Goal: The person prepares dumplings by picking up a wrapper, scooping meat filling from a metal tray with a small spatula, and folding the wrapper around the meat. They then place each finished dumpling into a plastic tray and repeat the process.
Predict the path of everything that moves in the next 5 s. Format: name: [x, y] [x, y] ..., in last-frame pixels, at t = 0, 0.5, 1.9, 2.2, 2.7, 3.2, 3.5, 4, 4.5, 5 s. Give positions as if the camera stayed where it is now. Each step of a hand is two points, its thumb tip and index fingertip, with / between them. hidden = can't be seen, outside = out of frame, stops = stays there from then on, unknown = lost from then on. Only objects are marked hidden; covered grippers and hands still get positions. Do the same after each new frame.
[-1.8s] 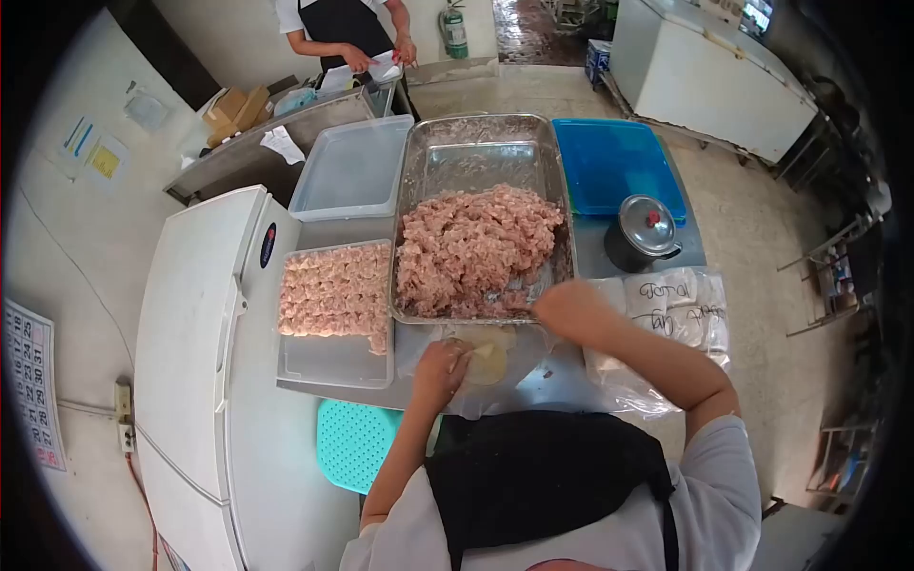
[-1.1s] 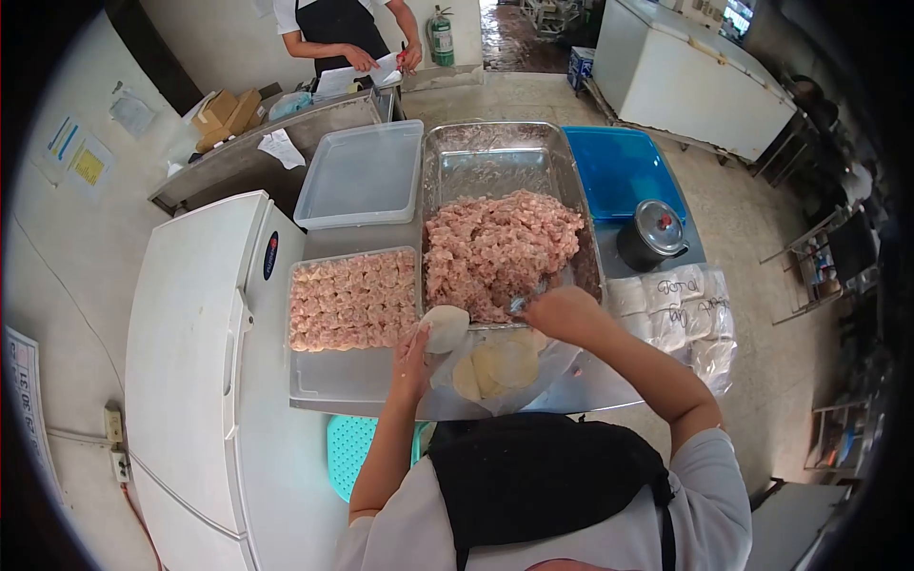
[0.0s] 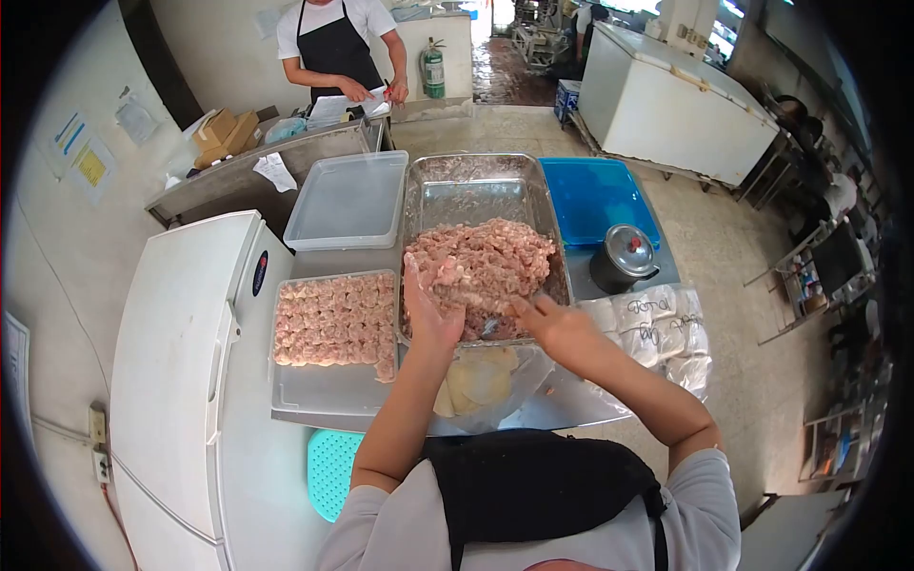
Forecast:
small metal spatula: [497, 303] [538, 299] [490, 319] [454, 338] [500, 365] [458, 348] [531, 297] [517, 331] [518, 331] [476, 302]
round dumpling wrapper: [457, 290] [491, 290] [428, 313] [356, 335] [369, 373] stops
round dumpling wrapper: hidden hidden hidden hidden hidden hidden hidden [482, 373] [441, 341] [440, 283]
left hand: [405, 259]/[440, 252] [514, 311]/[512, 268] [449, 339]/[432, 301] [367, 364]/[356, 330] [373, 386]/[351, 355] [412, 376]/[387, 331] [484, 378]/[480, 353] [480, 381]/[481, 378] [427, 332]/[439, 322] [382, 259]/[434, 254]
right hand: [529, 326]/[523, 304] [573, 313]/[556, 298] [530, 339]/[523, 322] [482, 364]/[479, 345] [520, 400]/[516, 390] [496, 371]/[494, 361] [566, 304]/[568, 303] [538, 339]/[548, 337] [541, 334]/[554, 340] [490, 322]/[493, 310]

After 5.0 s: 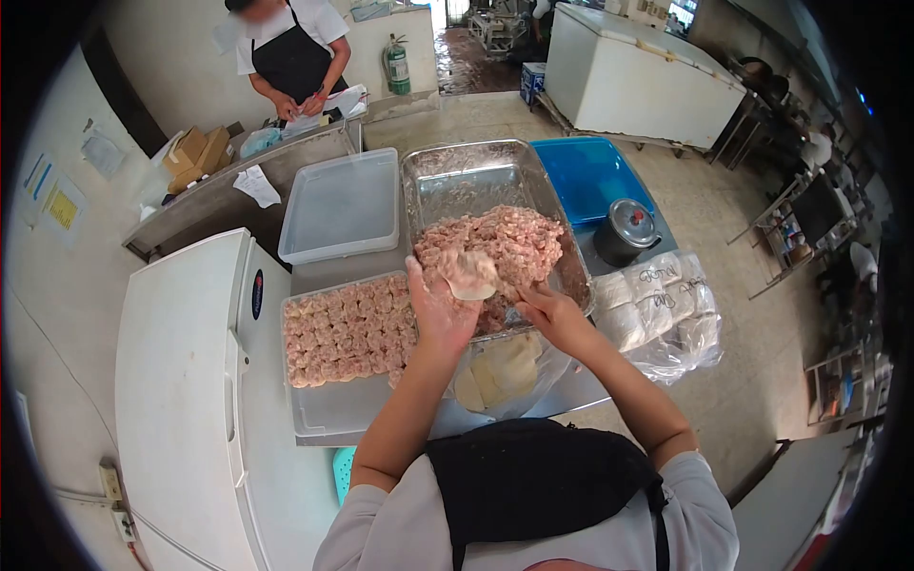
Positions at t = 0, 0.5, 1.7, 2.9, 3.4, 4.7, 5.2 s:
small metal spatula: [507, 291] [526, 288] [584, 264] [438, 345] [535, 308] [559, 305] [564, 294]
round dumpling wrapper: [471, 277] [481, 274] [508, 302] [338, 355] [372, 314] [384, 382] [384, 382]
left hand: [408, 260]/[460, 248] [424, 254]/[468, 253] [527, 309]/[508, 270] [356, 366]/[342, 353] [403, 348]/[384, 301] [508, 381]/[510, 357] [512, 362]/[509, 357]
right hand: [525, 309]/[524, 297] [561, 312]/[553, 288] [615, 278]/[604, 267] [477, 370]/[475, 348] [558, 332]/[560, 316] [585, 294]/[588, 293] [592, 287]/[594, 287]

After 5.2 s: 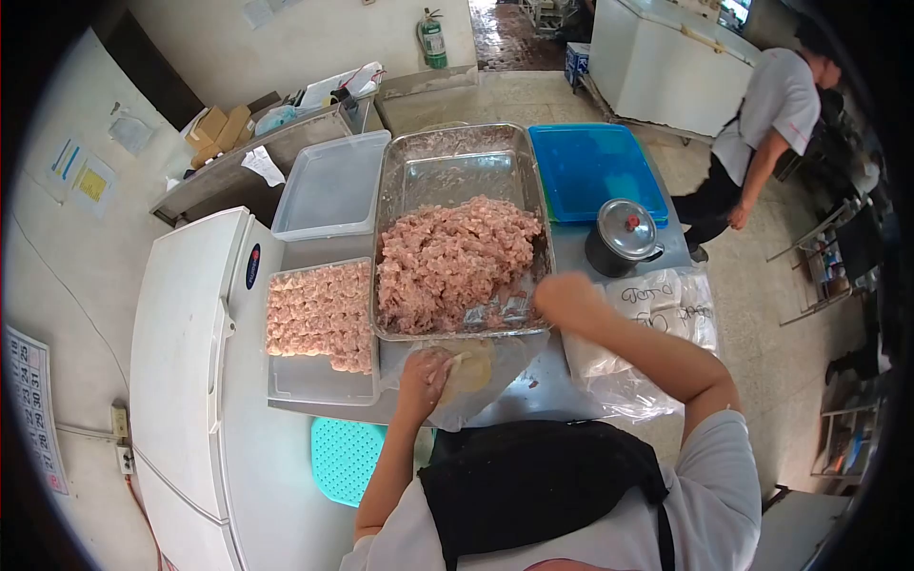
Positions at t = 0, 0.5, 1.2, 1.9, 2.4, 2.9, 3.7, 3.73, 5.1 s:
small metal spatula: [520, 304] [512, 311] [452, 286] [476, 289] [496, 298] [486, 276] [432, 330] [424, 331] [427, 308]
round dumpling wrapper: [454, 363] [377, 337] [407, 284] [427, 273] [444, 299] [439, 280] [379, 332] [372, 336] [324, 362]
left hand: [451, 367]/[450, 360] [361, 334]/[368, 322] [385, 267]/[398, 254] [376, 249]/[410, 233] [470, 305]/[457, 251] [461, 295]/[447, 274] [401, 359]/[385, 305] [393, 362]/[379, 308] [396, 384]/[390, 368]
right hand: [554, 300]/[558, 301] [557, 307]/[561, 308] [461, 305]/[461, 312] [503, 316]/[498, 298] [541, 316]/[526, 302] [521, 291]/[512, 278] [478, 340]/[479, 322] [464, 349]/[464, 330] [438, 307]/[458, 304]

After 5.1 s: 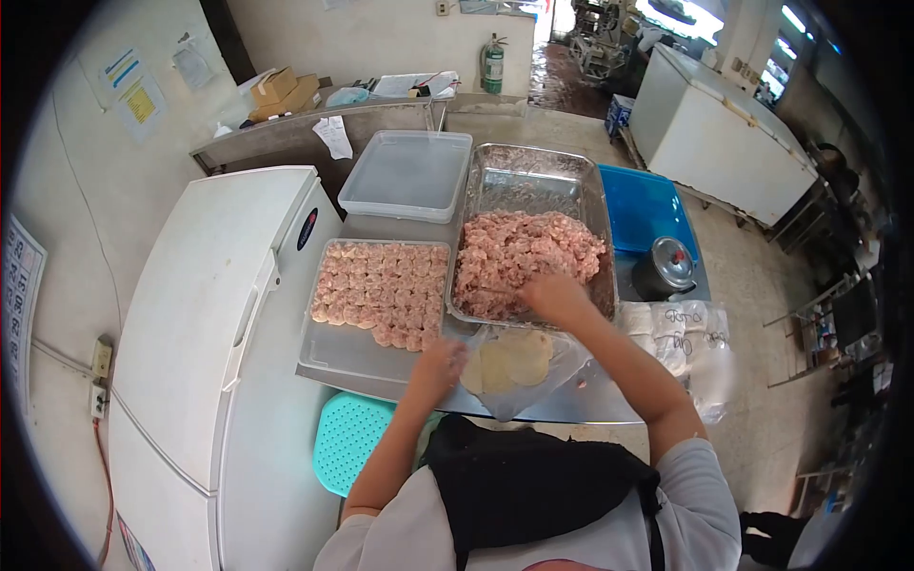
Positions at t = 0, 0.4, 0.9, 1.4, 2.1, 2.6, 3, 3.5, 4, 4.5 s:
small metal spatula: [508, 297] [516, 311] [492, 303] [535, 291] [573, 294] [578, 280] [590, 271] [583, 257] [576, 281] [600, 263]
round dumpling wrapper: hidden hidden hidden [486, 331] [518, 279] [543, 269] [517, 271] [521, 258] [545, 271] [547, 267]
left hand: [466, 364]/[461, 349] [474, 362]/[466, 355] [462, 353]/[468, 347] [490, 336]/[495, 323] [496, 257]/[521, 254] [504, 245]/[535, 242] [479, 257]/[505, 243] [479, 240]/[499, 227] [560, 288]/[555, 265] [565, 279]/[537, 249]
right hand: [521, 297]/[535, 298] [544, 311]/[548, 318] [523, 308]/[528, 307] [551, 300]/[543, 315] [589, 295]/[571, 306] [602, 297]/[599, 280] [609, 286]/[603, 276] [614, 272]/[606, 263] [609, 288]/[595, 277] [632, 277]/[627, 269]

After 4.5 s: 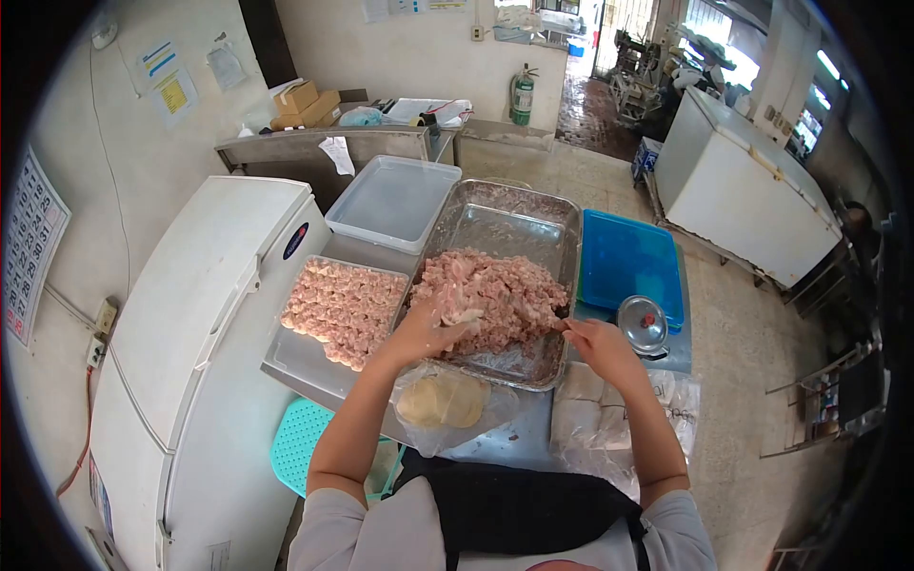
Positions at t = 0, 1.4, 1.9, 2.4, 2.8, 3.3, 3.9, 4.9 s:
small metal spatula: [540, 318] [376, 348] [366, 352] [425, 355] [440, 346] [456, 337] [436, 315] [483, 316]
round dumpling wrapper: [461, 317] [333, 331] [276, 332] [322, 345] stops
round dumpling wrapper: hidden hidden hidden hidden hidden [424, 402] [396, 322] [423, 300]
left hand: [479, 332]/[464, 297] [349, 357]/[353, 322] [287, 352]/[287, 320] [329, 356]/[311, 319] [339, 367]/[334, 339] [421, 402]/[421, 394] [376, 312]/[393, 305] [410, 294]/[427, 267]
right hand: [573, 339]/[572, 329] [412, 373]/[413, 358] [383, 385]/[390, 370] [435, 378]/[448, 379] [462, 347]/[470, 350] [473, 345]/[489, 350] [453, 332]/[457, 344] [516, 342]/[517, 327]

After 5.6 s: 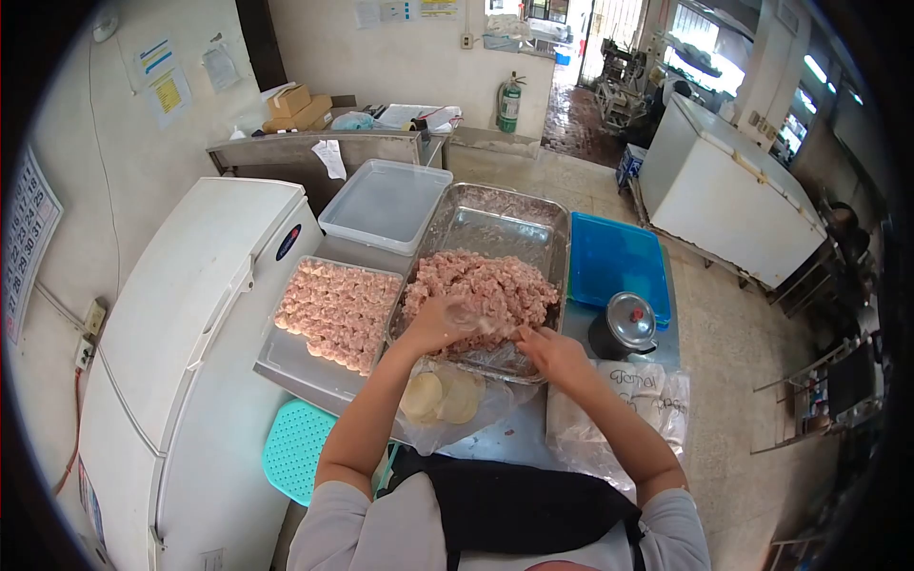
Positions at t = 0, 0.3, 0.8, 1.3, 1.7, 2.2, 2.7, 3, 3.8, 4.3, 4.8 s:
small metal spatula: [500, 330] [529, 325] [377, 344] [385, 341] [439, 345] [437, 319] [464, 350] [469, 352] [451, 317] [498, 312] [500, 328]
round dumpling wrapper: [460, 315] [435, 321] [339, 333] [284, 341] [307, 341] [302, 341] [302, 341] [302, 341] hidden hidden hidden
round dumpling wrapper: hidden hidden hidden hidden hidden hidden [422, 381] [404, 355] [407, 285] [430, 286] [456, 320]
left hand: [469, 329]/[464, 309] [451, 334]/[445, 303] [349, 360]/[357, 318] [290, 351]/[278, 320] [314, 348]/[296, 315] [421, 381]/[423, 350] [415, 391]/[415, 389] [397, 350]/[404, 344] [371, 254]/[414, 258] [421, 278]/[442, 258] [466, 343]/[469, 319]
right hand: [524, 348]/[524, 334] [562, 345]/[563, 333] [412, 363]/[413, 349] [397, 369]/[406, 357] [450, 358]/[462, 364] [467, 325]/[480, 326] [493, 350]/[499, 358] [493, 356]/[494, 362] [466, 339]/[470, 326] [525, 330]/[521, 324] [529, 340]/[526, 330]

